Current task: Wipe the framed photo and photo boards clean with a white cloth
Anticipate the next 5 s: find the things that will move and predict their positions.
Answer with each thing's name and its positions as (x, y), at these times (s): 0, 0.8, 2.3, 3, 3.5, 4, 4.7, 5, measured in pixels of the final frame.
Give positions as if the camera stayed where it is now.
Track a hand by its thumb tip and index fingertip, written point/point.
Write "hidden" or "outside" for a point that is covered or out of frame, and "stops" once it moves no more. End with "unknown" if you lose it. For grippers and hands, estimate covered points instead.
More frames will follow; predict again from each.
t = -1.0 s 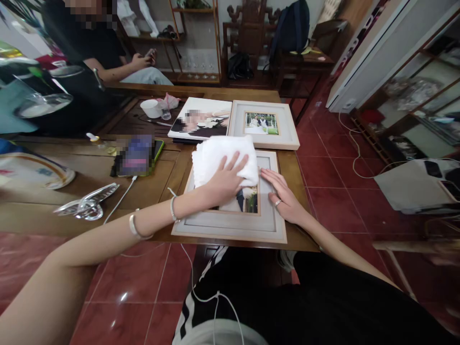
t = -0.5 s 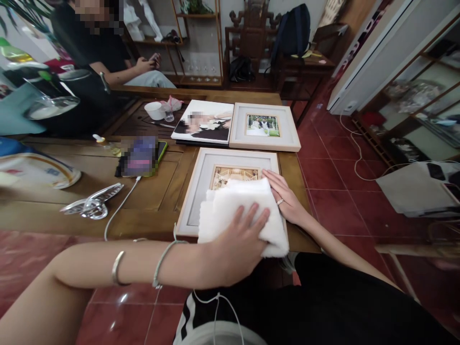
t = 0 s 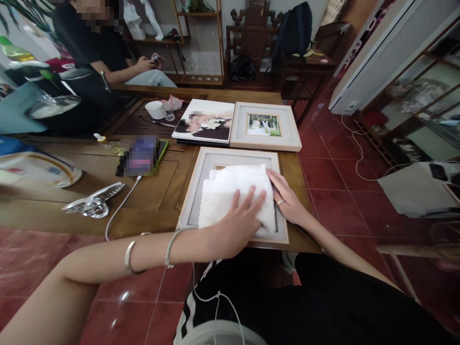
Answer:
white cloth: (237, 198) (207, 160) (204, 185) (192, 200) (181, 196) (179, 192) (183, 198) (183, 200)
light wooden framed photo of a couple under a golden arch: (236, 195) (236, 195) (236, 195) (236, 195) (234, 193) (268, 173) (272, 111) (271, 115)
left hand: (245, 234)/(256, 228) (215, 175)/(227, 172) (215, 205)/(226, 201) (191, 227)/(196, 235) (189, 216)/(197, 200) (185, 212)/(189, 212) (187, 217)/(195, 221) (186, 218)/(194, 224)
right hand: (273, 189)/(265, 169) (268, 194)/(261, 173) (272, 194)/(261, 174) (272, 193)/(276, 166) (267, 212)/(276, 182) (317, 194)/(321, 171) (300, 122)/(303, 108) (297, 125)/(300, 112)

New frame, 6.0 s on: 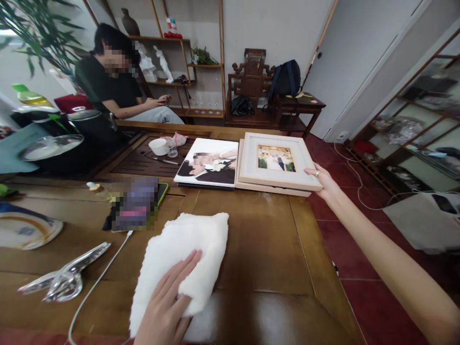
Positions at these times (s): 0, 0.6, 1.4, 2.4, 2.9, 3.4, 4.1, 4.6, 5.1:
white wedding portrait photo board: (209, 161) (209, 161) (209, 161) (208, 158) (189, 125) hidden outside (288, 333) (298, 313)
left hand: (181, 298)/(188, 314) (180, 299)/(188, 313) (183, 295)/(193, 308) (182, 296)/(193, 307) (173, 304)/(177, 291) unknown
right hand: (304, 171)/(303, 159) (301, 169)/(300, 162) (265, 168)/(264, 159) (211, 173)/(201, 162) (224, 142)/(207, 133) outside outside/(305, 317) (291, 236)/(298, 237) (321, 248)/(329, 256)

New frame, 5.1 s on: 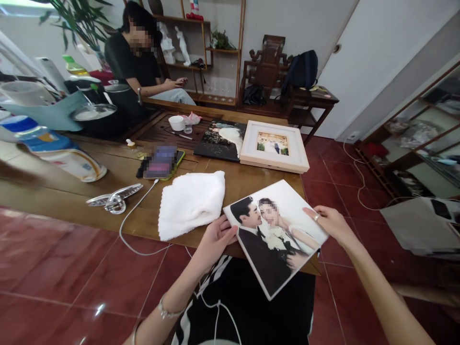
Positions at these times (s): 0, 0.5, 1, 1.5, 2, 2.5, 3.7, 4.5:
white cloth: (192, 201) (194, 199) (177, 211) (177, 211) (175, 198) (165, 169) (203, 179) (208, 232)
white wedding portrait photo board: (275, 230) (280, 214) (271, 215) (260, 211) (250, 205) stops
left hand: (243, 226)/(241, 213) (188, 221)/(195, 207) (170, 228)/(191, 212) (190, 238)/(196, 229) (185, 209)/(193, 208) (153, 171)/(145, 153) (219, 189)/(223, 187) (217, 262)/(212, 272)
right hand: (303, 210)/(309, 218) (316, 214)/(317, 213) (305, 220)/(309, 216) (294, 217)/(301, 220) (279, 211)/(295, 218) (278, 212)/(294, 214) (269, 207)/(267, 200) (269, 206)/(268, 194)

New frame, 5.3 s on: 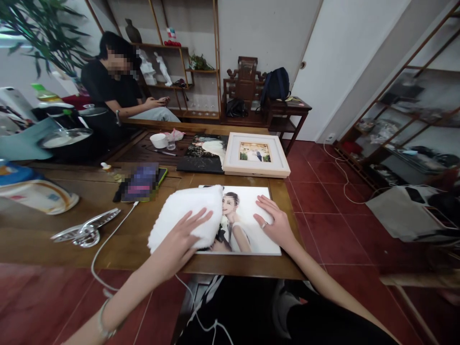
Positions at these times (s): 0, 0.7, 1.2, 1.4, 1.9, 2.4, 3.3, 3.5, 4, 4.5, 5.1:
white cloth: (188, 218) (197, 196) (200, 210) (197, 251) (198, 200) (189, 245) (213, 211) (218, 252) (221, 193) (228, 237) (227, 199)
left hand: (195, 241)/(200, 250) (215, 211)/(218, 209) (213, 228)/(217, 231) (207, 278)/(205, 292) (214, 217)/(219, 217) (205, 270)/(204, 281) (228, 235)/(231, 232) (234, 288)/(237, 281) (236, 211)/(240, 204) (244, 269)/(245, 264) (247, 212)/(251, 209)

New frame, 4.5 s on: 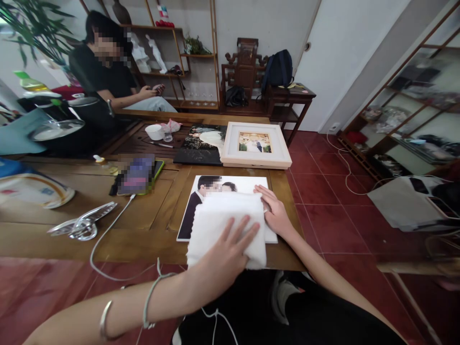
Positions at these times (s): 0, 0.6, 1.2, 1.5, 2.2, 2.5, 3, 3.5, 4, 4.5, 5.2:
white cloth: (227, 230) (226, 191) (234, 182) (202, 187) (192, 238) (192, 230) (196, 180) (172, 221) (177, 219) (178, 213) (202, 216)
left hand: (243, 261)/(244, 256) (246, 205)/(251, 202) (243, 192)/(250, 196) (207, 202)/(218, 203) (188, 274)/(194, 292) (187, 259)/(198, 275) (204, 194)/(213, 195) (177, 244)/(182, 256) (178, 245)/(189, 253) (186, 234)/(194, 241) (218, 236)/(230, 232)

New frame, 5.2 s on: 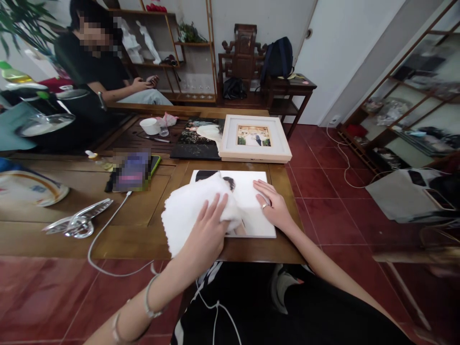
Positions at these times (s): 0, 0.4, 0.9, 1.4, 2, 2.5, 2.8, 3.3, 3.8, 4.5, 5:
white cloth: (200, 212) (233, 226) (171, 221) (179, 180) (173, 249) (192, 188) (195, 190) (191, 214) (203, 193) (217, 185) (225, 232)
left hand: (217, 232)/(230, 227) (263, 250)/(261, 244) (182, 242)/(194, 244) (188, 196)/(196, 199) (162, 292)/(176, 308) (199, 207)/(210, 207) (206, 207)/(214, 209) (194, 237)/(211, 240) (209, 212)/(223, 212) (225, 203)/(237, 200) (243, 262)/(243, 259)

